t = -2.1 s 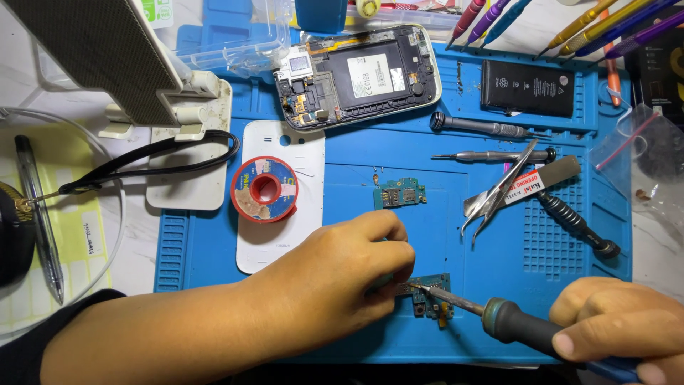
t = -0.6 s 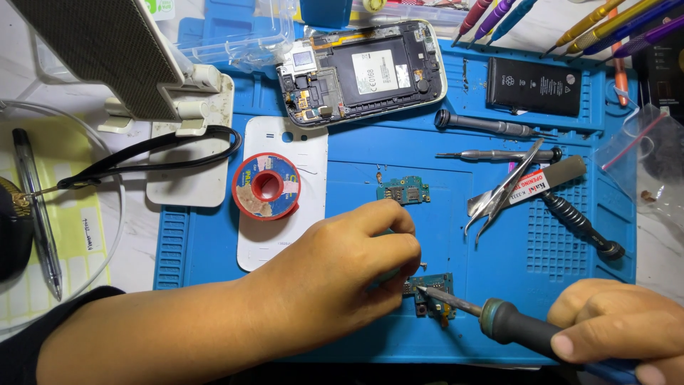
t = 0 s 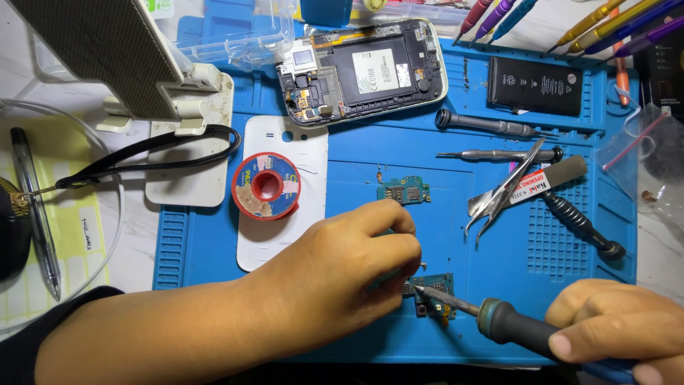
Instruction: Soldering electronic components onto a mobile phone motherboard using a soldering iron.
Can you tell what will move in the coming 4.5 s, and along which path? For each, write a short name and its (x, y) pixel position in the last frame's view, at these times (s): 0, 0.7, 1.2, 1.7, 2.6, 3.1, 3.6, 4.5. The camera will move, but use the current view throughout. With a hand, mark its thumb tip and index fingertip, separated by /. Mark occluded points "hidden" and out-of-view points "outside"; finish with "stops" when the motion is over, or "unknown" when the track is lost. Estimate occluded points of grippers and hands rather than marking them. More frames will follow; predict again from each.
soldering iron with blue and grey handle: (513, 325) (515, 328) (515, 328) (515, 328) (531, 326) (541, 334) (524, 325) (519, 325)
left hand: (395, 281)/(404, 273) (394, 281)/(402, 273) (395, 281)/(404, 273) (394, 282)/(404, 276) (397, 279)/(405, 273) (403, 284)/(406, 279) (402, 294)/(403, 285) (399, 290)/(401, 282)
right hand: (629, 355)/(550, 338) (635, 362)/(551, 343) (632, 358)/(552, 340) (632, 357)/(550, 339) (654, 379)/(662, 375) outside (643, 374)/(631, 369) (638, 371)/(622, 367)

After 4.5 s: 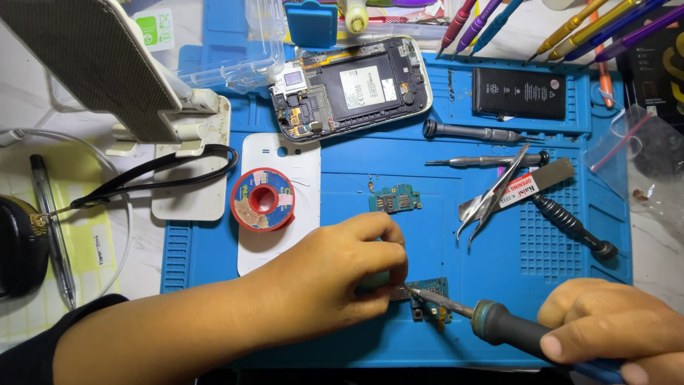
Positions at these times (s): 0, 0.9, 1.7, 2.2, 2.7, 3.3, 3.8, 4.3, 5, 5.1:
right hand: (623, 369)/(604, 365) (604, 376)/(607, 360) (598, 377)/(603, 359) (598, 381)/(607, 363) (604, 376)/(609, 364) (609, 378)/(613, 368) (606, 374)/(604, 365) (606, 376)/(605, 367) (614, 376)/(616, 368) (614, 373)/(617, 368)

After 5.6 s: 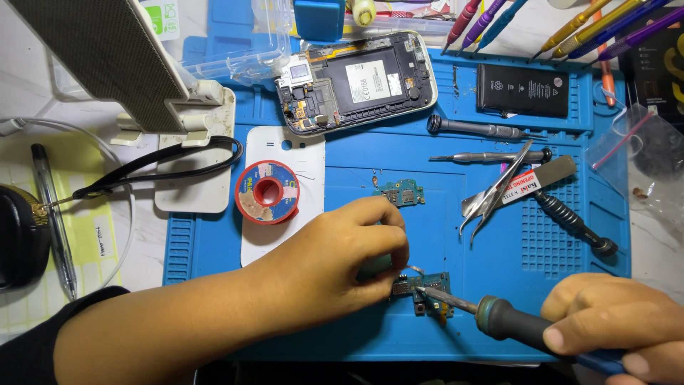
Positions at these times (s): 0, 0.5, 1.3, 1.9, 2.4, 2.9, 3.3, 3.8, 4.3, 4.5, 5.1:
soldering iron with blue and grey handle: (512, 322) (509, 322) (506, 319) (505, 318) (505, 310) (509, 313) (507, 315) (522, 333) (513, 327) (511, 326) (504, 325)
teal spool of copper desoldering wick: (376, 265) (374, 260) (373, 259) (373, 257) (374, 258) (375, 268) (373, 270) (379, 276) (382, 280) stops
left hand: (391, 279)/(394, 270) (390, 270)/(395, 263) (393, 267)/(395, 260) (394, 266)/(396, 260) (393, 268)/(395, 262) (393, 280)/(399, 274) (390, 283)/(395, 277) (391, 289)/(398, 284) stops
right hand: (611, 380)/(624, 362) (607, 377)/(615, 359) (614, 371)/(615, 358) (598, 361)/(603, 347) (606, 355)/(612, 338) (609, 347)/(621, 340) (611, 358)/(616, 347) (578, 373)/(544, 340) (571, 365)/(540, 340) (566, 371)/(537, 341) (594, 347)/(533, 339)

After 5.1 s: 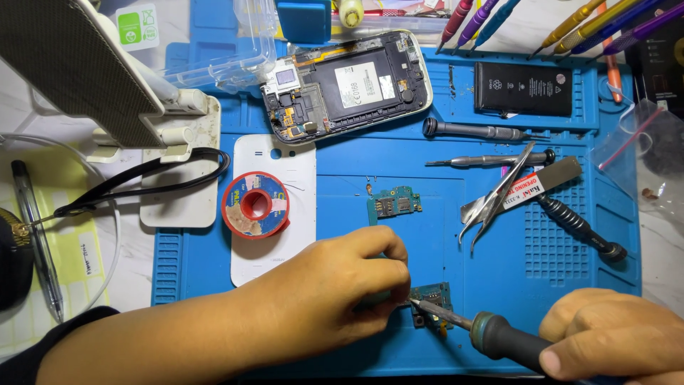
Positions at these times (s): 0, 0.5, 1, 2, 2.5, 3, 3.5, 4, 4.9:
soldering iron with blue and grey handle: (508, 341) (515, 343) (538, 351) (590, 360) (572, 359) (519, 348) (508, 342) (508, 347) (504, 339)
teal spool of copper desoldering wick: (375, 298) (373, 297) (365, 286) (363, 285) (373, 287) (371, 293) (367, 292) stops
left hand: (384, 308)/(395, 304) (382, 306)/(392, 302) (393, 292)/(395, 287) (378, 292)/(394, 291) (398, 296)/(400, 293) (399, 295)/(398, 294) (391, 295)/(390, 294) (390, 296)/(388, 295) (385, 297)/(386, 295)
right hand: (604, 369)/(538, 356) outside/(541, 358) outside outside outside outside outside outside outside

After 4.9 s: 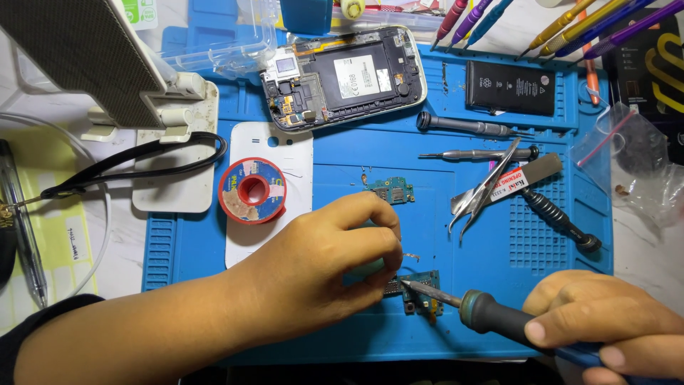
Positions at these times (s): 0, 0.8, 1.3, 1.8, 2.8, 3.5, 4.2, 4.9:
left hand: (385, 276)/(387, 272) (386, 276)/(386, 275) (379, 286)/(384, 282) (375, 293)/(387, 289) (376, 288)/(382, 280) stops
right hand: (605, 369)/(605, 359) (603, 373)/(601, 359) (590, 375)/(608, 362) (626, 354)/(544, 336) (597, 367)/(595, 359) (596, 366)/(593, 355) (590, 372)/(598, 353) (591, 375)/(602, 356)

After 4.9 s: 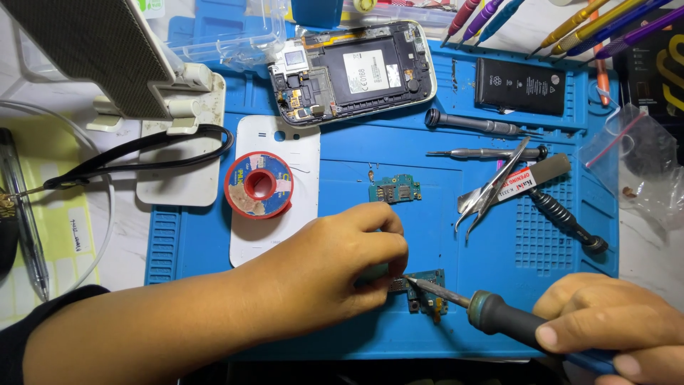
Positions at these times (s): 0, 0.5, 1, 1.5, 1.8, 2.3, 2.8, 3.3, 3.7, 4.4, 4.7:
soldering iron with blue and grey handle: (503, 318) (504, 318) (518, 322) (510, 321) (507, 325) (503, 325) (503, 325) (505, 325) stops
right hand: (599, 378)/(613, 359) (602, 378)/(614, 361) (635, 351)/(556, 333) (630, 364)/(588, 356) (620, 353)/(542, 338) (613, 352)/(538, 336) (611, 353)/(536, 336) (612, 361)/(549, 342) (614, 367)/(578, 356) (608, 380)/(614, 367) (608, 378)/(613, 365)

